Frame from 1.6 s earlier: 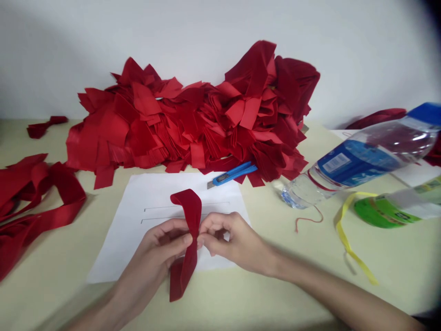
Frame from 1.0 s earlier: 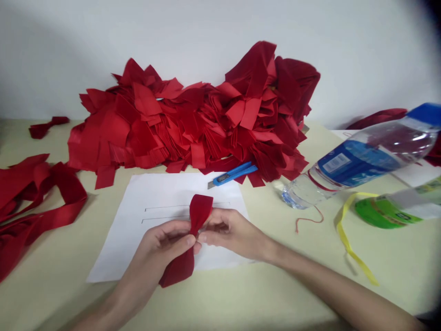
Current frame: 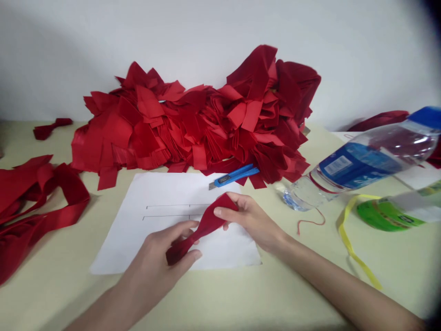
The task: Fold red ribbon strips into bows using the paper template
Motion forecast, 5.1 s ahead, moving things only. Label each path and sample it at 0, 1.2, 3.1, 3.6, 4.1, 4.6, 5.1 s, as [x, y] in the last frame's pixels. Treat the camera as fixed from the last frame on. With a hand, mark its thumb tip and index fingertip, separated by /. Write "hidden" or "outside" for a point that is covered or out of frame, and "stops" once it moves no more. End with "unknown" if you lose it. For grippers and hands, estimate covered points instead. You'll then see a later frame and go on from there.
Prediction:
red ribbon bow: [197, 234] [224, 202] hidden hidden hidden hidden hidden
red ribbon strip: hidden hidden hidden [213, 225] [250, 203] [220, 241] [207, 239]
left hand: [195, 249]/[198, 228] [154, 200]/[156, 195] unknown
right hand: [216, 208]/[215, 210] [268, 190]/[262, 186] [268, 237]/[258, 223] [260, 183]/[262, 193] [386, 163]/[368, 182] [233, 231]/[244, 240] [215, 241]/[218, 246]

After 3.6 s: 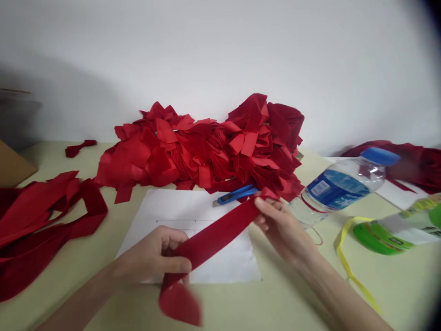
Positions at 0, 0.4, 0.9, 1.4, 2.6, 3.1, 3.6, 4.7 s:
red ribbon strip: [217, 235] [248, 217] [223, 250] [211, 250] [215, 222] stops
left hand: [195, 268]/[193, 268] [163, 220]/[158, 227] [194, 249]/[200, 228] [197, 246]/[198, 232] [176, 222]/[171, 218] [175, 225]/[172, 219] [175, 225]/[173, 218] [174, 222]/[171, 215]
right hand: [255, 200]/[257, 209] [346, 188]/[339, 202] [234, 241]/[243, 251] [218, 252]/[221, 258] [254, 215]/[257, 206] [261, 211]/[258, 205] [257, 213]/[257, 208] [255, 210]/[261, 215]

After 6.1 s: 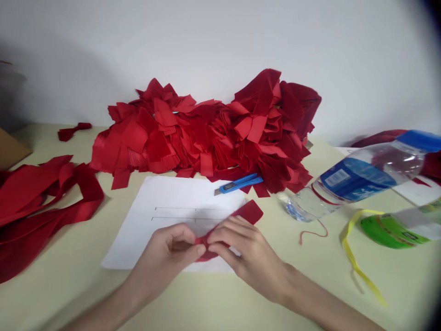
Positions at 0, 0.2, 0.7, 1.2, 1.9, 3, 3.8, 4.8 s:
red ribbon strip: [210, 243] [210, 241] [204, 241] [213, 239] [212, 241] [200, 244] [195, 245] [197, 242]
left hand: [204, 245]/[197, 252] [198, 242]/[189, 248] [137, 213]/[148, 224] [190, 234]/[196, 235] [191, 255]/[193, 251] unknown
right hand: [210, 248]/[207, 247] [228, 229]/[226, 235] [275, 211]/[271, 208] [259, 222]/[254, 225] [248, 224]/[244, 230] [208, 234]/[204, 238] [205, 232]/[200, 235] [204, 249]/[204, 250]

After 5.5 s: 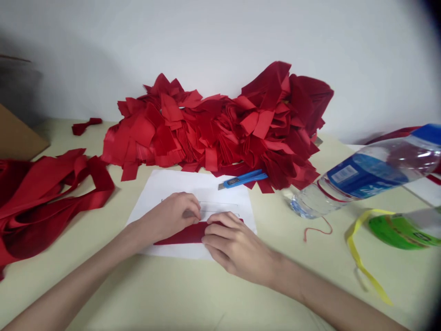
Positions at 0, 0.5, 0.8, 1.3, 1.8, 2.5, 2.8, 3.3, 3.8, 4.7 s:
red ribbon strip: [196, 234] [202, 233] [202, 232] [201, 232] [195, 227] [195, 219] [197, 218] [202, 220] [203, 219] [206, 213]
left hand: [197, 217]/[199, 224] [200, 227]/[197, 225] [200, 228]/[197, 226] [200, 226]/[198, 225] [193, 221]/[191, 221] [193, 213]/[192, 211] [195, 211]/[195, 209] [199, 211]/[196, 214] [200, 213]/[203, 213] [197, 203]/[201, 210]
right hand: [210, 242]/[205, 247] [230, 219]/[221, 219] [244, 227]/[237, 231] [250, 234]/[239, 232] [246, 242]/[238, 233] [246, 243]/[234, 223] [245, 243]/[233, 227] [237, 211]/[231, 205] [209, 211]/[205, 216] [217, 216]/[219, 214]

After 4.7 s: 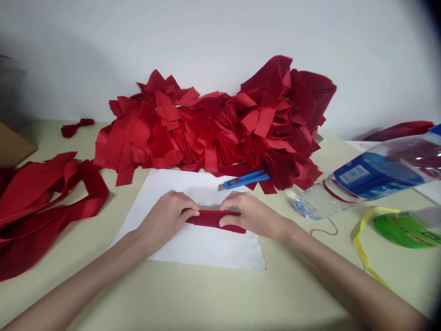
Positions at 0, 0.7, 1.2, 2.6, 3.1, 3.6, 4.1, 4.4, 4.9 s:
red ribbon strip: [208, 219] [206, 228] [206, 230] [202, 231] [202, 230] stops
left hand: [197, 208]/[202, 216] [190, 248]/[201, 242] [195, 236]/[202, 245] [195, 225]/[193, 233] [194, 226]/[191, 226] [194, 225]/[192, 238] [190, 238]/[189, 245] [196, 232]/[193, 240] [195, 232]/[195, 239]
right hand: [219, 221]/[222, 218] [233, 231]/[225, 231] [213, 248]/[218, 245] [208, 225]/[209, 224] [207, 225]/[209, 221] [212, 225]/[212, 230] [214, 236]/[213, 236] [209, 229]/[212, 232] [206, 229]/[209, 228]

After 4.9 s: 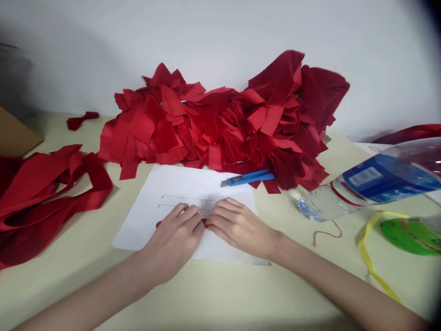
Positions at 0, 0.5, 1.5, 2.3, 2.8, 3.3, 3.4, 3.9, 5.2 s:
red ribbon strip: [205, 223] [206, 230] [205, 233] [206, 237] [206, 237] [206, 234] [206, 234] [214, 228] [202, 210]
left hand: [197, 228]/[197, 236] [201, 224]/[191, 238] [201, 226]/[194, 238] [195, 244]/[200, 243] [196, 241]/[198, 247] [201, 231]/[200, 243] [201, 231]/[202, 242] [211, 227]/[205, 240] [200, 199]/[206, 204]
right hand: [209, 226]/[212, 226] [214, 230]/[211, 233] [212, 229]/[212, 230] [218, 239]/[215, 241] [217, 244]/[215, 243] [210, 236]/[213, 234] [210, 233]/[212, 233] [215, 228]/[218, 230] [219, 214]/[214, 226]

